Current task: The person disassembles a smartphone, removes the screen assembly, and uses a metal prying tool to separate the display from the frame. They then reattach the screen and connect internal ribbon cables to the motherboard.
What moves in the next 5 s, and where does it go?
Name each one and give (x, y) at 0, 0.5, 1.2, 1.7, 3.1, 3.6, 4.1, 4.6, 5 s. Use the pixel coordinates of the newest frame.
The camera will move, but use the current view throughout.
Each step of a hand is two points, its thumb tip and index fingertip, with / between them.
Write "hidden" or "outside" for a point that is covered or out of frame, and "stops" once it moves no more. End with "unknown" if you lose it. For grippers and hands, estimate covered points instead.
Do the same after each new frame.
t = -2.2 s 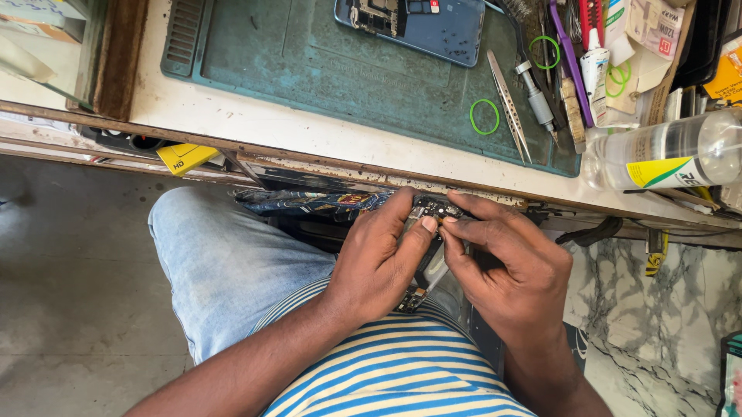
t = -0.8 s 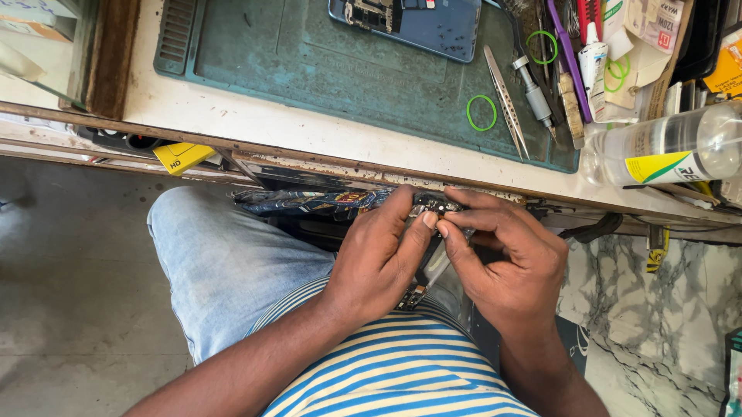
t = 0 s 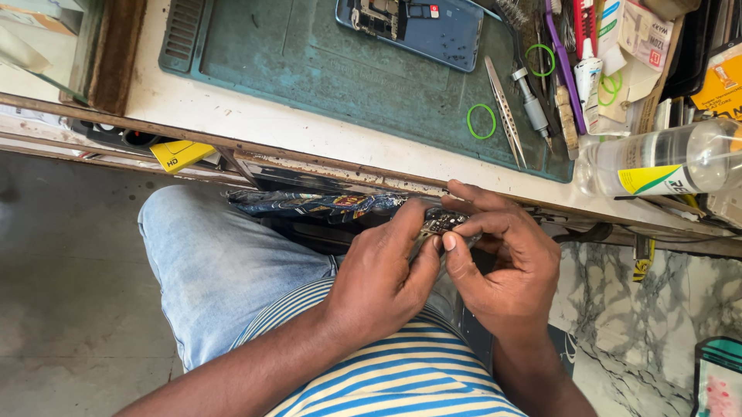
opened smartphone frame with exposed circuit boards: (441, 255) (442, 248) (454, 243) (451, 243) (450, 239) (438, 275) (426, 209) (413, 261) (423, 261)
left hand: (437, 244)/(421, 236) (438, 244)/(423, 235) (443, 252)/(431, 243) (441, 246)/(425, 243) (443, 238)/(427, 232) (439, 237)/(425, 229) (420, 209)/(414, 184) (420, 210)/(426, 193) (432, 204)/(446, 183)
right hand: (447, 235)/(457, 227) (448, 232)/(458, 225) (458, 238)/(494, 215) (453, 234)/(489, 201) (452, 226)/(465, 202) (480, 233)/(493, 187) unknown

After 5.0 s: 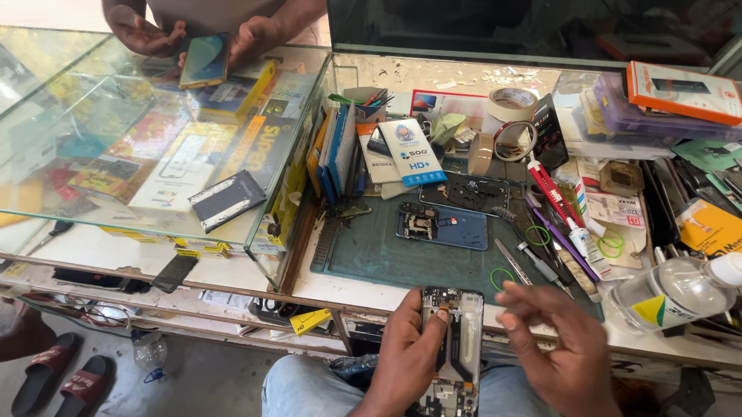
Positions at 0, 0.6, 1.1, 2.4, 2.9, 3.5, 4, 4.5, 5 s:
opened smartphone frame with exposed circuit boards: (450, 353) (444, 321) (442, 350) (485, 379) (469, 365) (464, 367) (463, 365) stops
left hand: (446, 312)/(452, 299) (433, 296)/(435, 281) (382, 288)/(450, 278) (438, 312)/(515, 349) (415, 317)/(479, 321) (415, 323)/(478, 323) (417, 323)/(478, 322) (414, 324)/(474, 328) (415, 320)/(474, 327)
right hand: (508, 322)/(513, 288) (462, 359)/(455, 343) (466, 384)/(452, 376) (488, 345)/(473, 303) (462, 380)/(463, 351) (463, 383)/(457, 358) (462, 381)/(453, 355) (457, 381)/(448, 360) (455, 381)/(447, 354)

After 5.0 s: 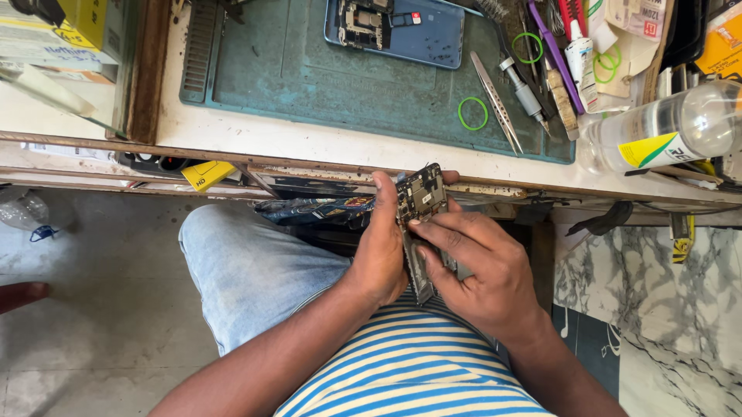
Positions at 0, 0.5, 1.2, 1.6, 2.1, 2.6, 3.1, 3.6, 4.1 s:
opened smartphone frame with exposed circuit boards: (427, 233) (424, 231) (432, 229) (437, 230) (433, 222) (426, 246) (413, 273) stops
left hand: (371, 176)/(449, 182) (354, 168)/(446, 171) (369, 169)/(438, 178) (419, 226)/(421, 214) (406, 217)/(410, 200) (402, 260)/(404, 228) (439, 264)/(421, 249) (436, 260)/(419, 254) (447, 266)/(413, 263)
right hand: (421, 251)/(415, 223) (445, 246)/(440, 222) (455, 252)/(440, 242) (463, 250)/(448, 245) (493, 246)/(468, 209) (478, 262)/(466, 237) (459, 282)/(445, 258) (461, 264)/(445, 256) (461, 264)/(447, 258)

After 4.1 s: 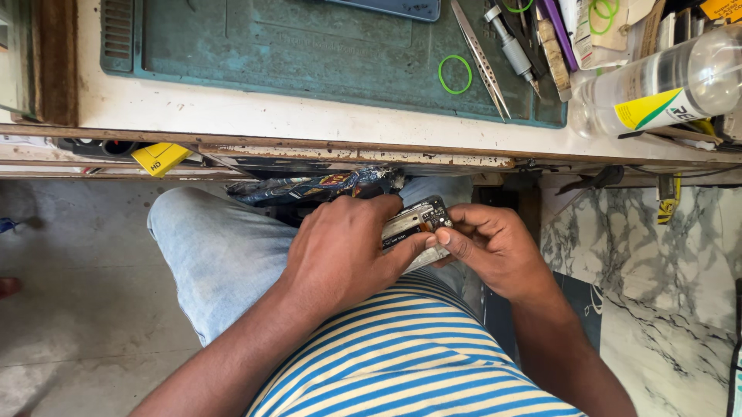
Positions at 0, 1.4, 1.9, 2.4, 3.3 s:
opened smartphone frame with exposed circuit boards: (392, 246) (402, 243) (413, 239) (424, 239) (425, 239)

